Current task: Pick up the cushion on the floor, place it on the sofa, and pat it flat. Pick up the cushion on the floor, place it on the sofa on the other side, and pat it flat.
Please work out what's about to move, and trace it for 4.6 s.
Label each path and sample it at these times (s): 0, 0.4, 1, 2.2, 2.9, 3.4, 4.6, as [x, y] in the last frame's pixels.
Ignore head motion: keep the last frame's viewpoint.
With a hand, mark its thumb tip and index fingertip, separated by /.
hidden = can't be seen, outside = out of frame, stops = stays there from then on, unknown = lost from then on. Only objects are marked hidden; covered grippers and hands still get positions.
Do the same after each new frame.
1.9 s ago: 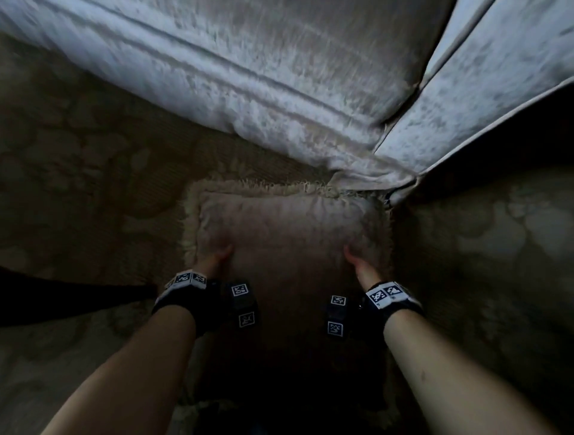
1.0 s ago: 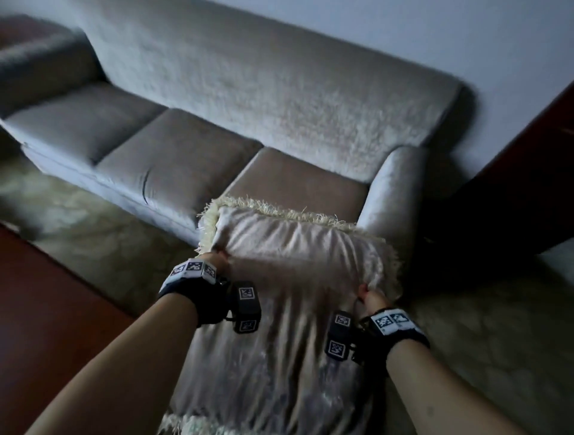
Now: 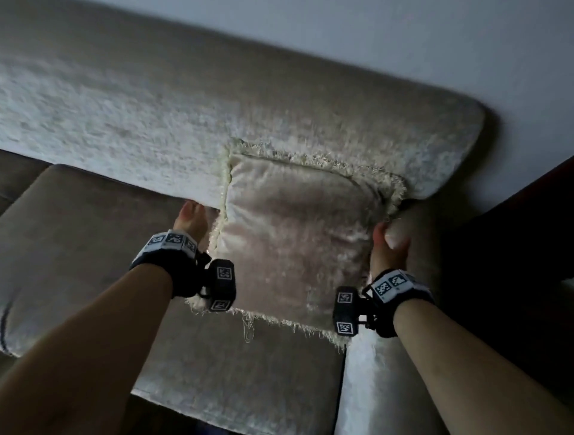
fringed beige velvet cushion: [298, 240] [285, 233] stops
left hand: [208, 206]/[202, 207] [247, 118]/[237, 107] [264, 184]/[266, 166] [257, 272]/[252, 249] [239, 206]/[231, 189] [214, 254]/[209, 259] unknown
right hand: [379, 221]/[408, 232] [329, 153]/[357, 143] [352, 206]/[370, 193] [294, 292]/[296, 268] [326, 232]/[343, 215] [241, 248]/[242, 254] unknown

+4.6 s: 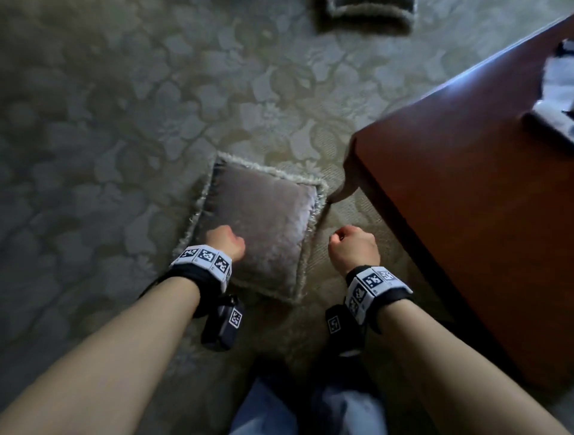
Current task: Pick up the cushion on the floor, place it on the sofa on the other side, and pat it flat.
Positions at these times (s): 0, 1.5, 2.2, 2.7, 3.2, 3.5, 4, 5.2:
fringed beige velvet cushion: [256, 224] [264, 201] outside hidden hidden hidden outside outside
left hand: [235, 239]/[229, 245] [228, 138]/[215, 143] unknown
right hand: [333, 234]/[332, 239] [314, 189]/[324, 210] unknown

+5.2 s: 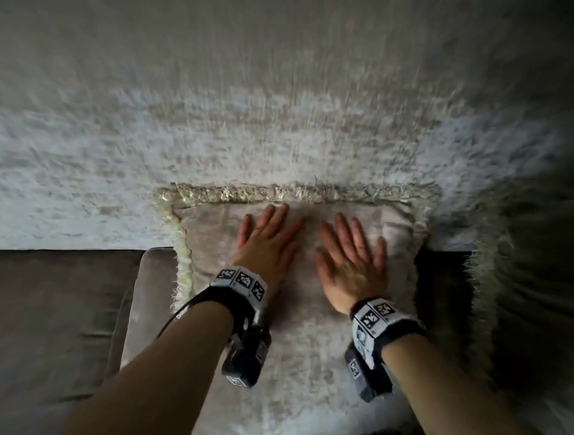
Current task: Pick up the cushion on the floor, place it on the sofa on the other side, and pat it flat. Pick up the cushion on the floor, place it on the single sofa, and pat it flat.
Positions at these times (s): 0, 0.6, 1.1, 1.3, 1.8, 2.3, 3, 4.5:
left hand: [297, 236]/[301, 208] [260, 271]/[255, 241] [298, 288]/[289, 253] [237, 326]/[227, 294] [251, 368]/[245, 328] [269, 389]/[264, 349] unknown
right hand: [321, 251]/[328, 219] [318, 294]/[320, 261] [311, 297]/[316, 260] [383, 328]/[395, 303] [344, 371]/[349, 336] [328, 379]/[330, 343] unknown

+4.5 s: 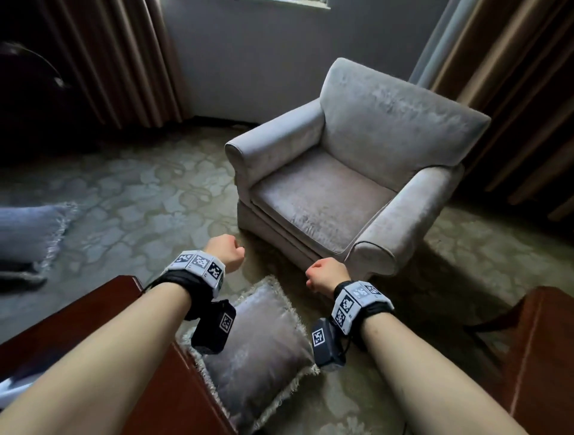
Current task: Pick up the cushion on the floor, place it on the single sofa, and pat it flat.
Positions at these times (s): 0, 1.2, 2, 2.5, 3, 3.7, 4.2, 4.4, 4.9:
fringed beige velvet cushion: [253, 354] [254, 342] [267, 309] [359, 260] hidden hidden hidden hidden hidden
left hand: [240, 248]/[235, 255] [238, 340]/[214, 367] [235, 306]/[230, 311] [321, 223]/[315, 225] unknown
right hand: [311, 275]/[305, 281] [266, 318]/[291, 312] [289, 284]/[306, 280] [425, 264]/[456, 279] unknown

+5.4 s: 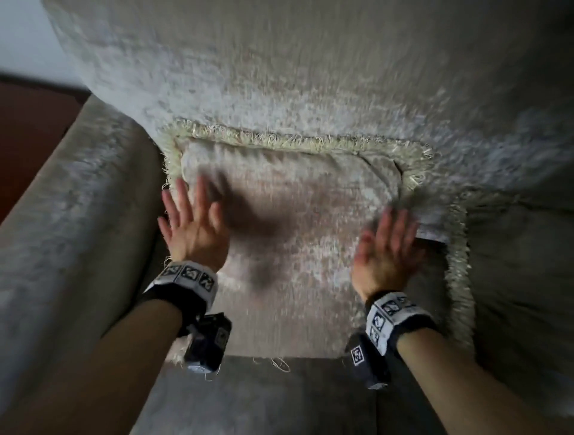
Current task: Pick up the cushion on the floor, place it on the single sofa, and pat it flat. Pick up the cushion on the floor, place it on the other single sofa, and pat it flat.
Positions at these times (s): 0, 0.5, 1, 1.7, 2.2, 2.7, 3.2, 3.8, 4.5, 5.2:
left hand: [215, 205]/[199, 178] [222, 257]/[204, 230] [219, 262]/[202, 235] [239, 153]/[217, 122] outside unknown
right hand: [371, 233]/[394, 210] [361, 281]/[382, 256] [362, 280]/[378, 253] [334, 157]/[348, 126] outside unknown

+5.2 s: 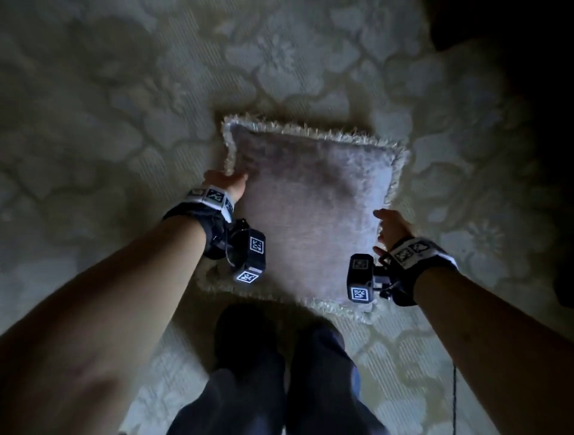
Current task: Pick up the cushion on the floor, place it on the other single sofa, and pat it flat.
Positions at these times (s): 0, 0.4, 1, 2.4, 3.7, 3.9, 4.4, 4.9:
fringed beige velvet cushion: [305, 218] [307, 217] hidden hidden outside stops
left hand: [249, 169]/[221, 181] [265, 196]/[255, 203] unknown
right hand: [366, 208]/[369, 218] [343, 211]/[361, 219] unknown

